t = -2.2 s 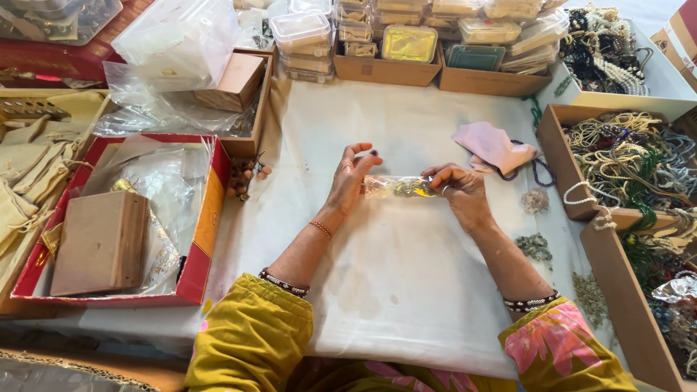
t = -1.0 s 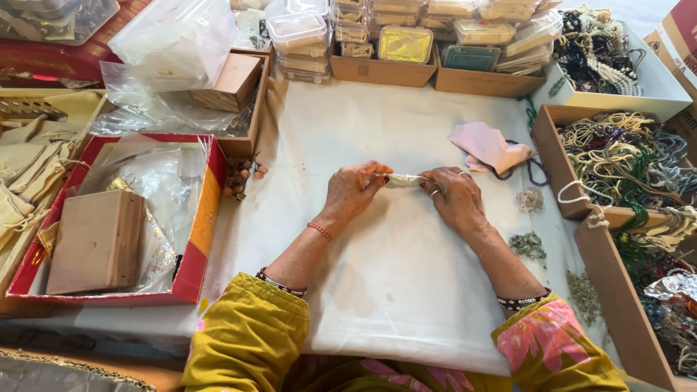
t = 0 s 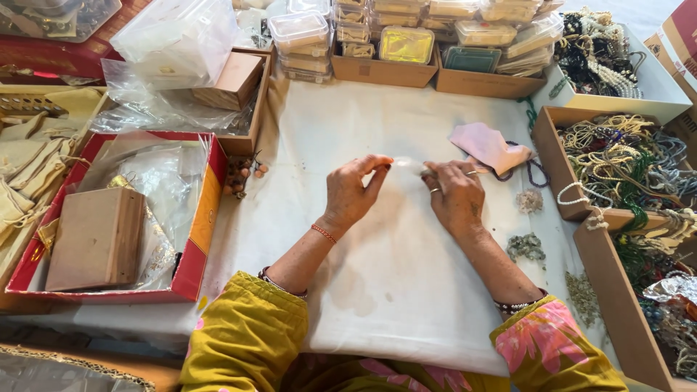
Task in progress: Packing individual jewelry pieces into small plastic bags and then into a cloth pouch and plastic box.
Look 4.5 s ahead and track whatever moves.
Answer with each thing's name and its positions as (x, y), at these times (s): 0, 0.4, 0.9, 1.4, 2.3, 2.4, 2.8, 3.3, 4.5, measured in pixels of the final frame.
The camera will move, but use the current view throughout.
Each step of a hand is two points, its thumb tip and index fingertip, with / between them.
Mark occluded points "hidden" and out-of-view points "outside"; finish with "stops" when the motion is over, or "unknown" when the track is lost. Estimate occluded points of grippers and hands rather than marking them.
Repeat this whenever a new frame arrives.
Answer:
small clear plastic bag with green bead jewelry: (412, 168) (421, 173) (405, 168) (399, 177) (409, 167) (412, 167) (411, 169) stops
left hand: (386, 166)/(388, 161) (413, 199)/(401, 156) (386, 175)/(389, 165) (391, 181)/(397, 167) (355, 155)/(368, 149) (331, 130)/(342, 130) (121, 111)/(96, 110) (13, 193)/outside (356, 155)/(351, 159)
right hand: (424, 179)/(425, 168) (423, 179)/(428, 169) (436, 169)/(442, 163) (409, 192)/(412, 177) (419, 184)/(425, 169) (419, 182)/(427, 168) (423, 185)/(429, 171) (423, 184)/(428, 168) (420, 189)/(427, 175)

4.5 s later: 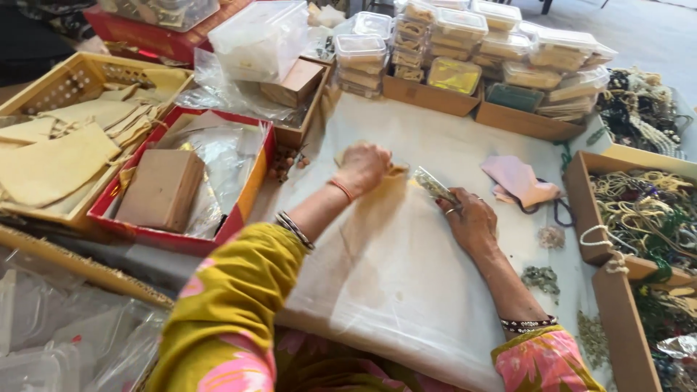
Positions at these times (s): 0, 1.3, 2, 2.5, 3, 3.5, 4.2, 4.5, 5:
small clear plastic bag with green bead jewelry: (433, 185) (435, 195) (438, 194) (443, 200) (430, 186) hidden hidden hidden hidden
cream cloth drawstring pouch: (376, 167) (392, 157) (399, 163) (407, 170) (402, 170) (408, 173) (409, 174) (430, 184) (442, 195)
left hand: (387, 162)/(382, 166) (404, 187)/(420, 163) (413, 194)/(425, 168) (427, 202)/(443, 178) (417, 193)/(424, 163) (426, 198)/(439, 169) (427, 196)/(443, 165) (415, 184)/(442, 164) (436, 186)/(441, 183)
right hand: (441, 202)/(450, 191) (429, 204)/(437, 194) (431, 199)/(442, 184) (432, 200)/(441, 189) (437, 197)/(446, 190) (439, 195)/(444, 182) (444, 190)/(447, 185) (455, 187)/(470, 166) (462, 183)/(460, 182)

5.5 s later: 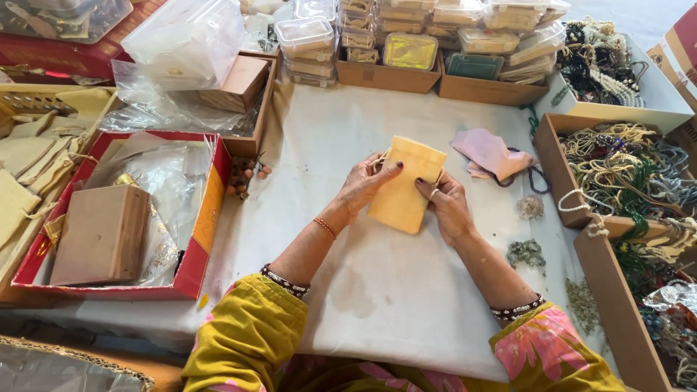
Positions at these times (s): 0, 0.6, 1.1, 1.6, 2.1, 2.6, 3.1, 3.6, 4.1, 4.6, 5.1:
cream cloth drawstring pouch: (406, 184) (396, 185) (400, 161) (425, 170) (412, 196) (414, 205) (417, 203) (415, 190) (414, 185) (413, 189) (411, 193)
left hand: (400, 165)/(401, 161) (384, 168)/(381, 157) (390, 168)/(392, 155) (416, 193)/(419, 178) (405, 177)/(408, 165) (404, 185)/(412, 169) (394, 181)/(407, 173) (409, 184)/(406, 172) (410, 191)/(403, 173) (401, 189)/(414, 173) (399, 200)/(408, 180)
right hand: (421, 180)/(414, 173) (418, 182)/(433, 158) (418, 182)/(422, 172) (437, 170)/(424, 172) (423, 180)/(418, 171) (422, 188)/(425, 186) (427, 188)/(430, 187) (446, 179)/(439, 167) (419, 188)/(423, 180) (418, 197)/(420, 170) (412, 205)/(415, 170)

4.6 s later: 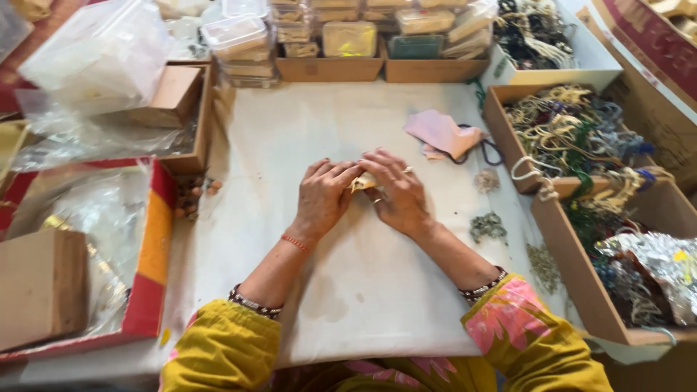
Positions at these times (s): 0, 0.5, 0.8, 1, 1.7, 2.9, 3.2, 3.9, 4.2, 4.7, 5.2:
clear plastic box with hinged lid: hidden hidden hidden hidden hidden hidden outside outside outside outside (180, 193)
left hand: (352, 182)/(362, 164) (354, 193)/(359, 171) (357, 193)/(360, 171) (357, 192)/(359, 170) (359, 193)/(356, 172) (352, 179)/(358, 165) (349, 158)/(350, 146) outside outside outside (236, 203)/(263, 194)
right hand: (370, 188)/(366, 160) (366, 197)/(362, 161) (365, 196)/(363, 163) (365, 195)/(360, 163) (363, 195)/(357, 165) (375, 191)/(360, 164) (371, 191)/(356, 164) stops

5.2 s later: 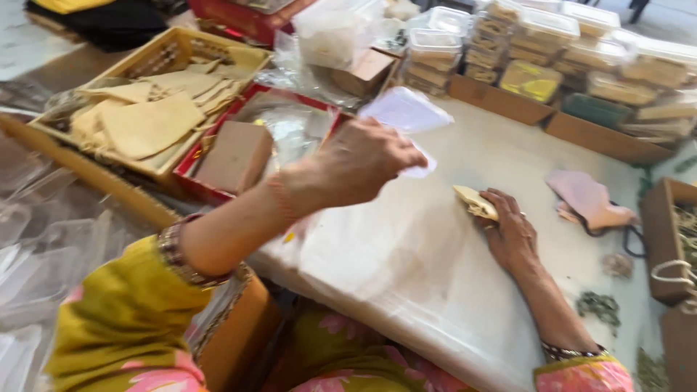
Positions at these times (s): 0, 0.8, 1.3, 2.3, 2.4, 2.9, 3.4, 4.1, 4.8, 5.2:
cream cloth drawstring pouch: (476, 204) (530, 196) (548, 197) (483, 203) (484, 202) (484, 201) (488, 198) (475, 206) (472, 219) (469, 210)
clear plastic box with hinged lid: (406, 125) (488, 182) (475, 176) (481, 188) (481, 188) (487, 186) (486, 184) (488, 194) (487, 200) (481, 192)
left hand: (402, 163)/(424, 165) (477, 208)/(478, 201) (455, 193)/(459, 169) (455, 208)/(476, 186) (454, 208)/(475, 186) (460, 204)/(467, 190) (466, 191)/(471, 185) (468, 189)/(464, 193) (467, 192)/(467, 194) (461, 183)/(467, 173)
right hand: (488, 225)/(483, 192) (530, 205)/(550, 192) (548, 199)/(573, 199) (502, 203)/(512, 189) (502, 202)/(512, 190) (499, 204)/(509, 187) (505, 206)/(525, 180) (495, 211)/(505, 187) (492, 219)/(498, 210) (495, 215)/(502, 205)

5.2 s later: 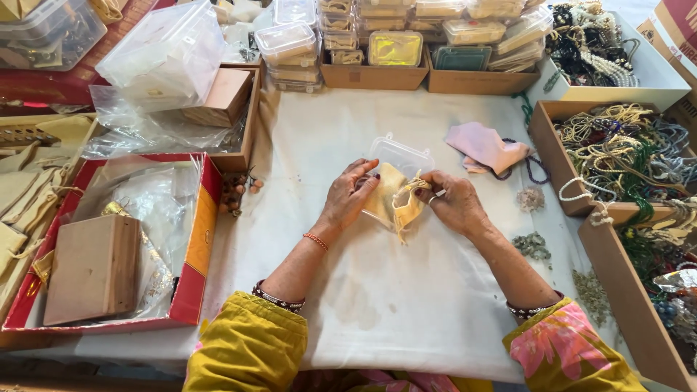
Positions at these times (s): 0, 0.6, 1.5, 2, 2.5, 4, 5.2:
cream cloth drawstring pouch: (392, 197) (388, 199) (378, 205) (378, 209) (377, 207) (389, 197) (401, 196)
left hand: (374, 174)/(375, 160) (376, 176)/(380, 173) (366, 187)/(373, 170) (366, 194)/(368, 193) (364, 197)/(367, 183) (384, 190)/(359, 133) (379, 201)/(385, 198)
right hand: (418, 192)/(420, 179) (413, 193)/(411, 182) (416, 210)/(394, 195) (418, 209)/(401, 195) (399, 219)/(397, 208) (401, 200)/(417, 171) (404, 199)/(417, 177)

